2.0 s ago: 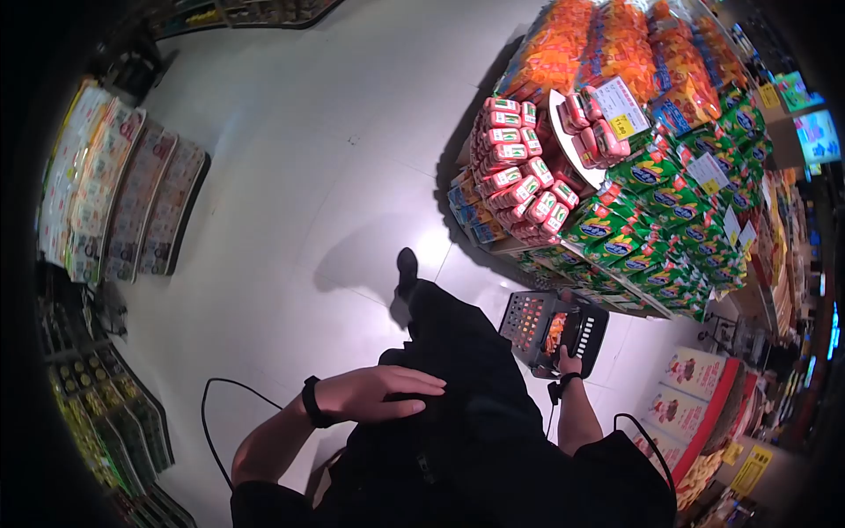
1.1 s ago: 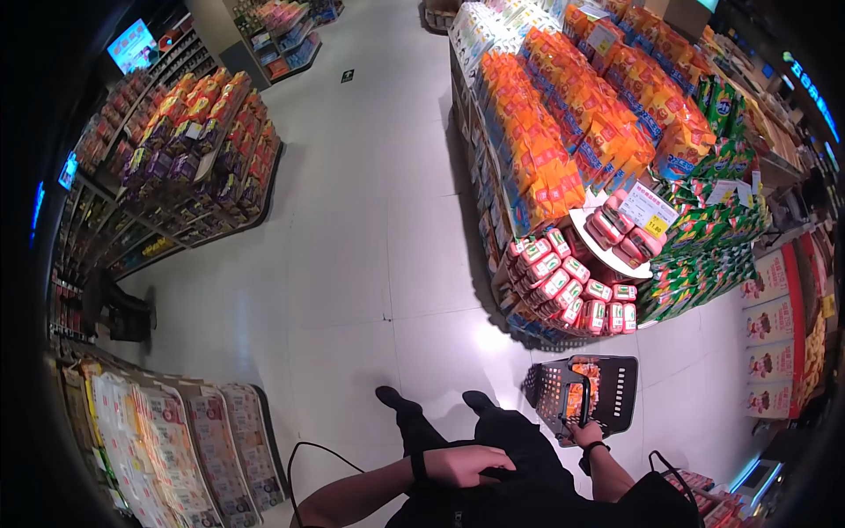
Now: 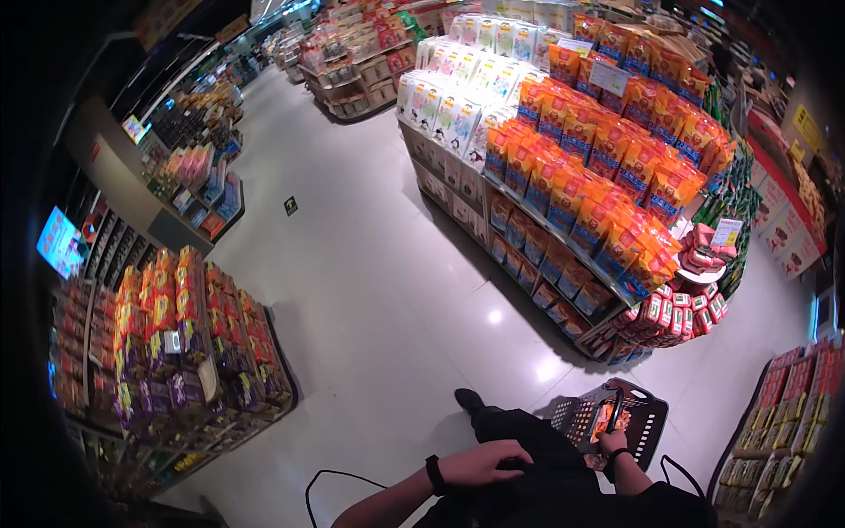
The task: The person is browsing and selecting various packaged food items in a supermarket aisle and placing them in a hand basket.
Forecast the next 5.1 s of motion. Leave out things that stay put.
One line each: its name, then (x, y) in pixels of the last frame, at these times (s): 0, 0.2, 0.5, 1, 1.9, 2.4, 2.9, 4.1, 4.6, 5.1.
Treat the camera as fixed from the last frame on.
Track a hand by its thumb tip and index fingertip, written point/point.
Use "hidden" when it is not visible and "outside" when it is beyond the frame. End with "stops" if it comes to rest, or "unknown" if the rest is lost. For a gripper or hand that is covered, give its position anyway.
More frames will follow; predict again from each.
black shopping basket with snacks: (611, 425) (587, 416) (551, 389) (486, 338) (446, 231) (436, 208) (459, 185) stops
orange and blue food bag: (498, 156) (498, 156) (498, 156) (498, 156) (498, 156) (498, 156) (504, 149) (490, 130) (458, 116) (459, 123)
left hand: (519, 474)/(529, 460) (469, 414)/(483, 402) (414, 336)/(432, 333) (324, 189)/(332, 186) (389, 102)/(397, 101) (402, 84)/(405, 86) (420, 91)/(424, 94) (435, 86)/(443, 88) (445, 89)/(452, 90) (457, 96)/(462, 101)
right hand: (597, 435)/(597, 439) (567, 419)/(567, 428) (514, 384)/(517, 396) (459, 316)/(460, 327) (436, 216)/(439, 219) (423, 195)/(429, 202) (487, 117)/(494, 115) (476, 104)/(480, 98) (449, 90)/(452, 84) (463, 107)/(466, 102)

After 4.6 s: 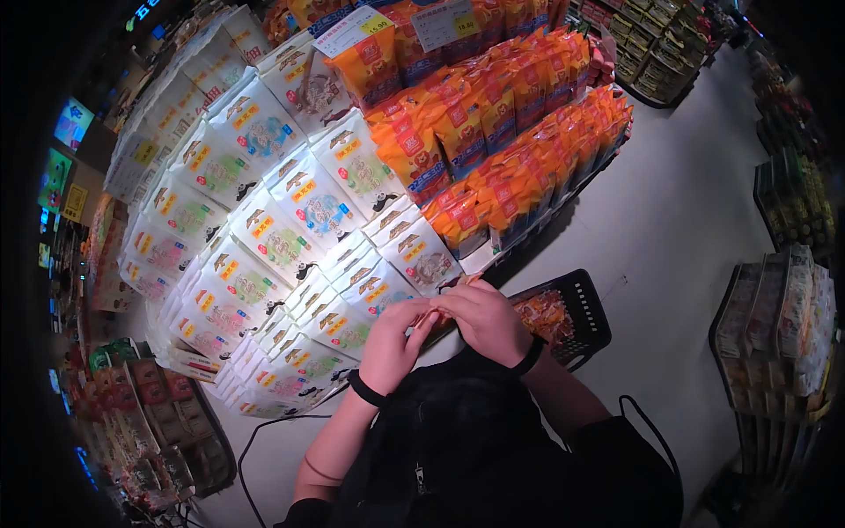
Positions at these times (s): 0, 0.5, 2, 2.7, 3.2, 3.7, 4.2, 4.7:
orange and blue food bag: (446, 304) (455, 308) (473, 243) stops
left hand: (434, 323)/(434, 306) (452, 295)/(454, 286) (441, 323)/(437, 308) (440, 345)/(427, 336) (418, 360)/(401, 355) (413, 351)/(399, 350) (421, 354)/(416, 348) (415, 368)/(410, 358)
right hand: (455, 311)/(438, 301) (481, 284)/(469, 278) (454, 282)/(465, 275) (436, 346)/(438, 322) (421, 361)/(417, 341) (416, 350)/(409, 334) (431, 354)/(424, 337) (423, 358)/(420, 349)

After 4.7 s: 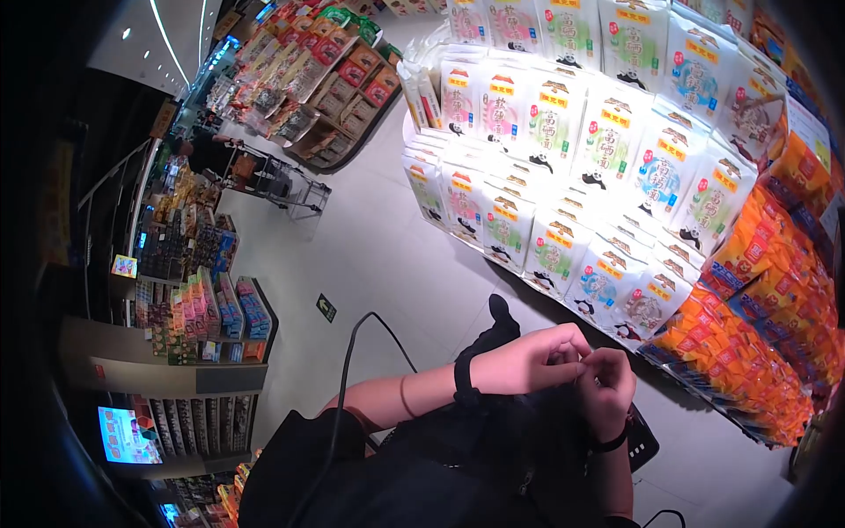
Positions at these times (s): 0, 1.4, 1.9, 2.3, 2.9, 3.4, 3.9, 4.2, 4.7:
black shopping basket with snacks: (636, 438) (577, 411) (600, 423) (596, 419) (528, 341) (487, 298) (455, 260) stops
white noodle pack with yellow label: (417, 95) (417, 95) (417, 95) (417, 95) (417, 95) (417, 95) (406, 97) (405, 97) (350, 130)
left hand: (578, 370)/(586, 360) (425, 235)/(435, 237) (508, 272)/(519, 275) (514, 266)/(526, 267) (387, 158)/(399, 159) (353, 135)/(361, 135) (352, 128)/(359, 129) (349, 131)/(359, 129) (344, 136)/(353, 129)
right hand: (582, 364)/(590, 358) (559, 434)/(585, 438) (590, 422)/(589, 427) (586, 418)/(586, 421) (496, 346)/(504, 360) (482, 298)/(486, 309) (388, 97)/(407, 92) (390, 102)/(404, 97) (360, 108)/(372, 104)

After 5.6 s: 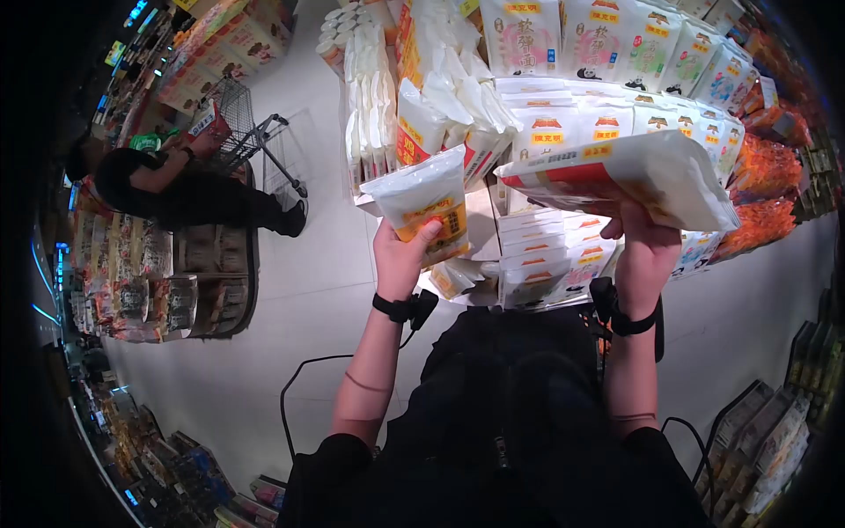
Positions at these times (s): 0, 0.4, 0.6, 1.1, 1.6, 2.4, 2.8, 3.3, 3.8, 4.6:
black shopping basket with snacks: (605, 337) (605, 337) (605, 337) (605, 337) (605, 337) (637, 329) (651, 347) (690, 358) (729, 333) (762, 307)
white noodle pack with yellow label: (425, 211) (481, 169) (472, 167) hidden hidden hidden hidden hidden hidden hidden
white noodle pack with red label: (618, 182) (594, 233) (533, 210) (475, 182) (464, 185) stops
left hand: (437, 224)/(420, 205) (467, 188)/(444, 154) (436, 222)/(421, 198) (457, 224)/(435, 202) (459, 205)/(440, 182) (475, 304)/(471, 312) (580, 354)/(566, 362) (680, 404)/(670, 404) (725, 357)/(717, 356) (771, 284)/(766, 286)
right hand: (618, 205)/(621, 191) (600, 253)/(598, 238) (542, 229)/(539, 215) (477, 196)/(495, 182) (479, 197)/(497, 186) (640, 338)/(649, 341) (615, 368)/(617, 377) (661, 357)/(657, 358) (708, 341)/(708, 341) (751, 323)/(752, 321)

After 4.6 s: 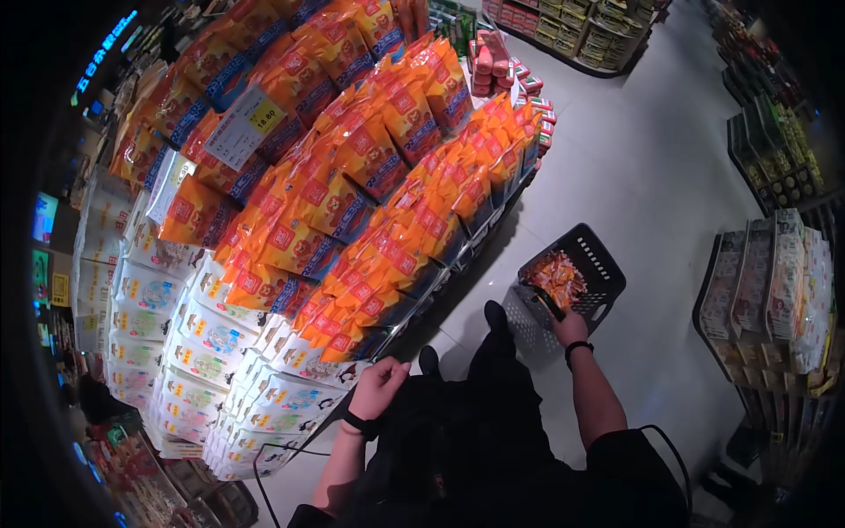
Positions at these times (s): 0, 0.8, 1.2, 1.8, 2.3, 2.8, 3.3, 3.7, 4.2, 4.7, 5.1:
black shopping basket with snacks: (568, 281) (610, 229) (606, 238) (566, 312) (534, 372) (500, 384) (459, 398) (393, 446) (295, 505) stops
left hand: (407, 369)/(401, 379) (483, 333)/(472, 336) (454, 438)/(453, 442) (477, 480)/(475, 482) (521, 515)/(525, 515) (444, 515)/(443, 516) (377, 512)/(375, 513) (319, 496)/(317, 496) (218, 491)/(212, 486) (218, 492)/(218, 489) (224, 494)/(223, 491)
right hand: (555, 321)/(562, 312) (611, 272)/(617, 270) (606, 274)/(609, 270) (573, 311)/(578, 311) (526, 376)/(534, 365) (509, 384)/(515, 382) (471, 416)/(476, 410) (416, 459)/(420, 452) (300, 473)/(299, 468) (234, 485)/(229, 474) (243, 483)/(241, 476)

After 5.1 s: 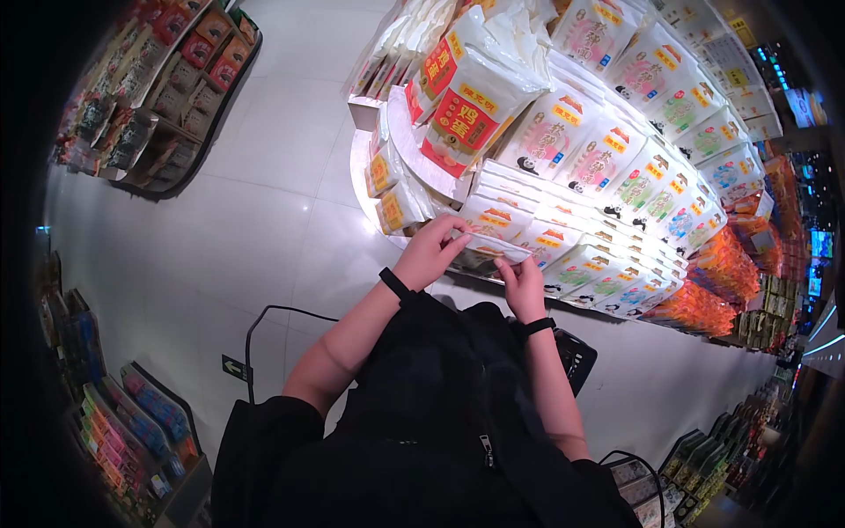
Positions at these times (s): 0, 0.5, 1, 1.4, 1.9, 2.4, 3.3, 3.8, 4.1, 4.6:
black shopping basket with snacks: (572, 360) (572, 360) (592, 368) (596, 373) (602, 390) (605, 395) (592, 390) (583, 378) (594, 384) (611, 405)
left hand: (468, 240)/(465, 232) (430, 257)/(429, 256) (347, 323)/(343, 321) (383, 287)/(383, 288) (425, 326)/(420, 326) (448, 355)/(443, 354) (435, 352)/(429, 350) (407, 352)/(409, 342) (407, 342)/(412, 330) (451, 334)/(450, 325)
right hand: (499, 263)/(506, 253) (532, 282)/(534, 276) (559, 361)/(577, 355) (560, 378)/(573, 373) (561, 373)/(559, 374) (563, 373)/(561, 375) (564, 375)/(564, 376) (562, 385)/(565, 383) (563, 388)/(567, 386) (562, 394)/(561, 393)

